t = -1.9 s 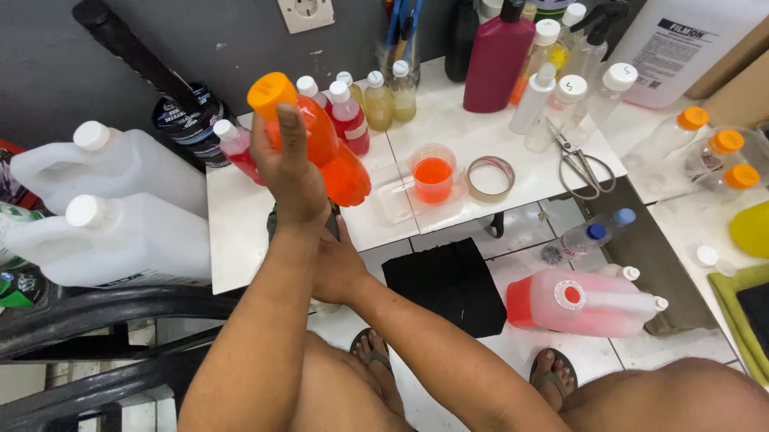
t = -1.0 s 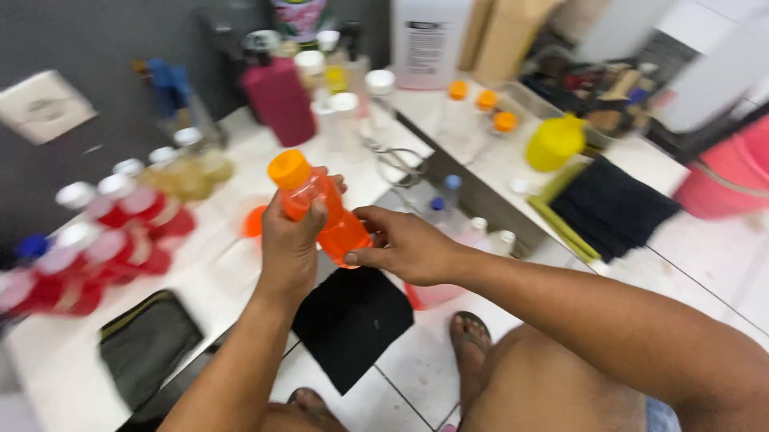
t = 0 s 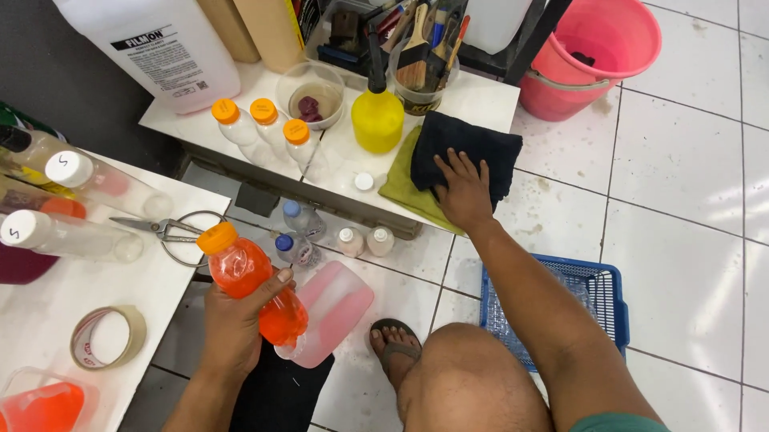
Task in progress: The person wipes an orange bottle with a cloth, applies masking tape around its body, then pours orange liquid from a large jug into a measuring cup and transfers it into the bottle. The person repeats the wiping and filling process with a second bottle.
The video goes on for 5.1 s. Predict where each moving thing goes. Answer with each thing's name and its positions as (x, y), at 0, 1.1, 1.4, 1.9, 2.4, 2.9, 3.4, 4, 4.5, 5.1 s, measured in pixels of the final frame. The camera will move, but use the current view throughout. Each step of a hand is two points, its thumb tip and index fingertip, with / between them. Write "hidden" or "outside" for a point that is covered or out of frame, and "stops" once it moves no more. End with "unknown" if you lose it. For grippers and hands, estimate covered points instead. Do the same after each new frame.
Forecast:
orange-capped bottle of orange liquid: (256, 288) (227, 306) (223, 308) outside outside outside outside outside outside outside
yellow-green cloth: (406, 182) (438, 143) (501, 140) (34, 375) outside outside outside outside outside outside
folded black towel: (469, 156) (446, 174) (437, 181) stops
left hand: (287, 273)/(271, 263) (262, 290)/(245, 282) (245, 290)/(241, 284) outside/(81, 279) outside outside outside outside outside outside
right hand: (437, 186)/(436, 157) (465, 128)/(462, 129) (549, 80)/(522, 83) (79, 425)/(14, 407) outside outside outside outside outside outside

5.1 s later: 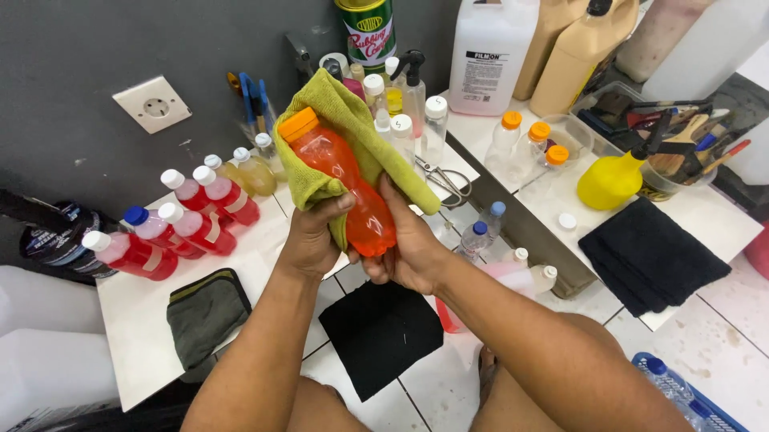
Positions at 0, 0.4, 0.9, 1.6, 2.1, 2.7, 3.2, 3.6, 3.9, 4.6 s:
orange-capped bottle of orange liquid: (342, 182) (341, 171) (424, 195) (425, 223) (438, 215) (420, 255) (364, 186) (374, 198) (365, 196) (362, 198)
yellow-green cloth: (348, 144) (357, 156) (405, 207) (405, 230) (413, 241) (438, 291) (350, 186) (360, 180) (326, 165) (324, 163)
left hand: (359, 187)/(354, 165) (363, 191)/(358, 164) (440, 241)/(407, 207) (440, 263)/(421, 214) (434, 283)/(432, 227) (412, 290)/(437, 247) (399, 184)/(377, 166) (399, 199)/(377, 161) (379, 185)/(352, 154) (382, 181)/(348, 154)
right hand: (382, 175)/(346, 222) (386, 170)/(356, 231) (377, 180)/(401, 151) (390, 193)/(407, 184) (422, 166)/(440, 157) (409, 183)/(404, 177) (407, 228)/(398, 195) (387, 285)/(375, 234) (372, 267)/(383, 209) (362, 270)/(383, 218)

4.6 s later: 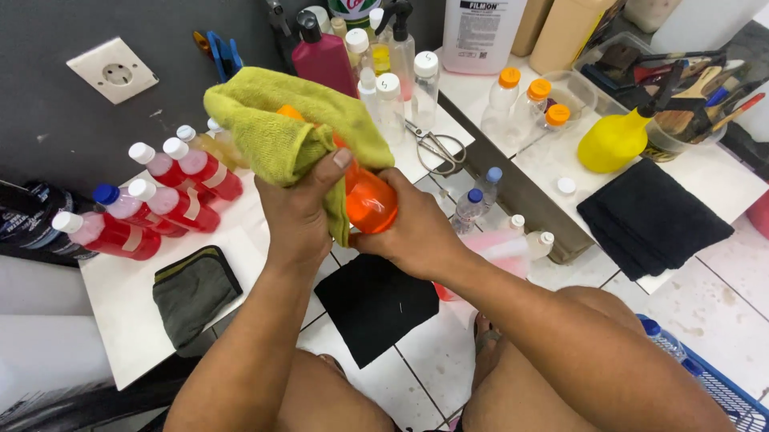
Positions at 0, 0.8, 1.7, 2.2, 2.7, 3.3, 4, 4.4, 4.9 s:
orange-capped bottle of orange liquid: (342, 170) (342, 193) (324, 145) (388, 173) (419, 259) (455, 194) (453, 174) (426, 142) (384, 163)
yellow-green cloth: (294, 132) (339, 143) (324, 148) (376, 185) (432, 284) (425, 223) (412, 224) (335, 243) (194, 318)
left hand: (361, 150)/(322, 121) (355, 222)/(347, 171) (373, 164)/(349, 143) (413, 210)/(392, 176) (402, 314)/(425, 266) (457, 268)/(437, 220) (409, 242)/(409, 237) (348, 255)/(358, 213) (169, 299)/(178, 287)
right hand: (347, 249)/(368, 192) (383, 287)/(364, 273) (404, 160)/(374, 172) (384, 170)/(398, 106) (418, 188)/(417, 212) (469, 81)/(468, 130) (443, 87)/(473, 132) (397, 84)/(437, 92) (348, 110)/(383, 113)

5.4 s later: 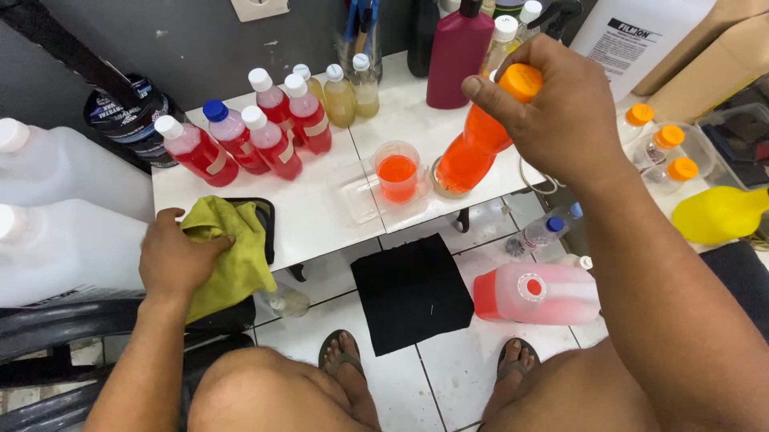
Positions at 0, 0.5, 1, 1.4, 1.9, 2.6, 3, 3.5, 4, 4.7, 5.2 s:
orange-capped bottle of orange liquid: (483, 132) (398, 140) (400, 161) (329, 198) stops
yellow-green cloth: (228, 256) (207, 257) stops
roll of masking tape: (447, 181) (447, 181) (447, 181) (447, 181) (447, 181) (478, 172) (480, 196) (470, 258) (469, 250) (464, 236) (467, 271)
left hand: (230, 238)/(178, 212) (347, 201)/(344, 206) (355, 188)/(353, 177) (303, 197)/(298, 190) (324, 249)/(314, 269) (442, 243)/(428, 243) (469, 218)/(455, 209) (481, 230)/(470, 225) (452, 227)/(444, 249) (470, 238)/(455, 250) (490, 288)/(485, 234)
right hand: (469, 83)/(512, 82) (364, 104)/(405, 84) (368, 138)/(405, 117) (302, 193)/(318, 171) (315, 167)/(333, 144) (493, 193)/(487, 188) (502, 223)/(493, 217) (496, 269)/(483, 267) (509, 235)/(484, 244) (497, 231)/(492, 229) (497, 249)/(489, 253)

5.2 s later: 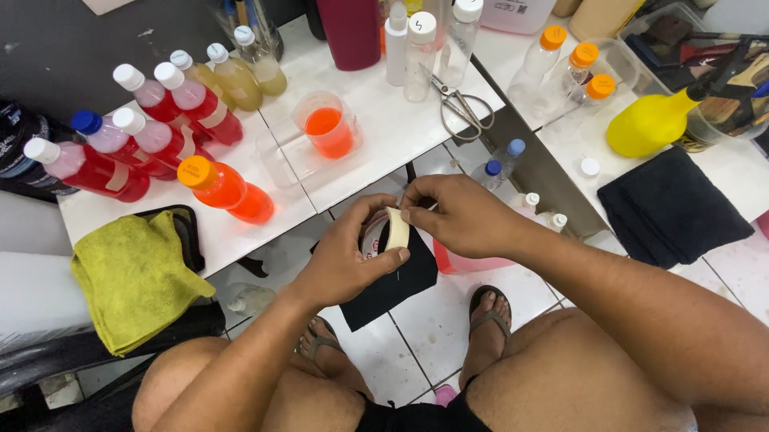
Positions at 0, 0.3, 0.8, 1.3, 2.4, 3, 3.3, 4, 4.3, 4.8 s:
roll of masking tape: (387, 238) (389, 246) (382, 256) (392, 257) (404, 282) (410, 285) (402, 275) (394, 272) (384, 270) (382, 273)
metal scissors: (458, 104) (458, 104) (458, 104) (458, 104) (458, 104) (458, 104) (449, 102) (458, 112) (483, 123) (495, 228)
left hand: (405, 251)/(395, 197) (409, 247)/(398, 220) (405, 233)/(404, 229) (411, 247)/(407, 220) (421, 271)/(411, 213) (428, 276)/(432, 226) (414, 269)/(420, 218) (405, 273)/(409, 207) (397, 280)/(394, 202) (395, 289)/(391, 200)
right hand: (406, 210)/(404, 215) (411, 210)/(409, 218) (418, 203)/(418, 213) (431, 186)/(427, 197) (438, 194)/(437, 207) (432, 181)/(434, 188) (461, 123)/(465, 102) (462, 139)/(471, 98) (486, 141)/(482, 114) (473, 255)/(463, 240)

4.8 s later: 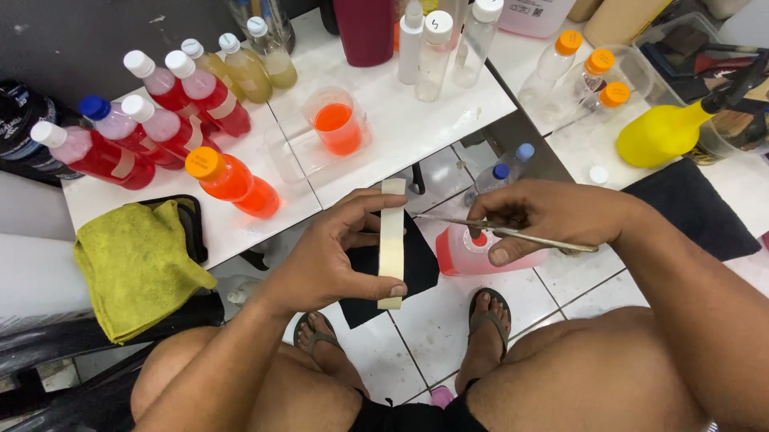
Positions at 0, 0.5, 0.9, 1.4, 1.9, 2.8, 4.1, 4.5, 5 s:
roll of masking tape: (390, 272) (397, 280) (395, 279) (388, 253) (399, 198) (414, 122) stops
metal scissors: (505, 232) (481, 248) (478, 245) (515, 208) (506, 113) (468, 121) (474, 107) stops
cut strip of masking tape: hidden hidden hidden (395, 196) hidden hidden (362, 186) (364, 174) (356, 176)
left hand: (402, 289)/(402, 199) (410, 297)/(411, 208) (408, 297)/(410, 208) (407, 272)/(410, 195) (406, 153)/(444, 138) (430, 192)/(432, 158) (378, 239)/(352, 212) (353, 238)/(318, 210) (272, 216)/(231, 177)
right hand: (481, 258)/(471, 242) (456, 284)/(456, 264) (453, 276)/(463, 268) (496, 232)/(495, 220) (495, 130)/(514, 115) (473, 109)/(493, 101) (366, 194)/(362, 179) (359, 165)/(360, 165) (354, 176)/(359, 167)

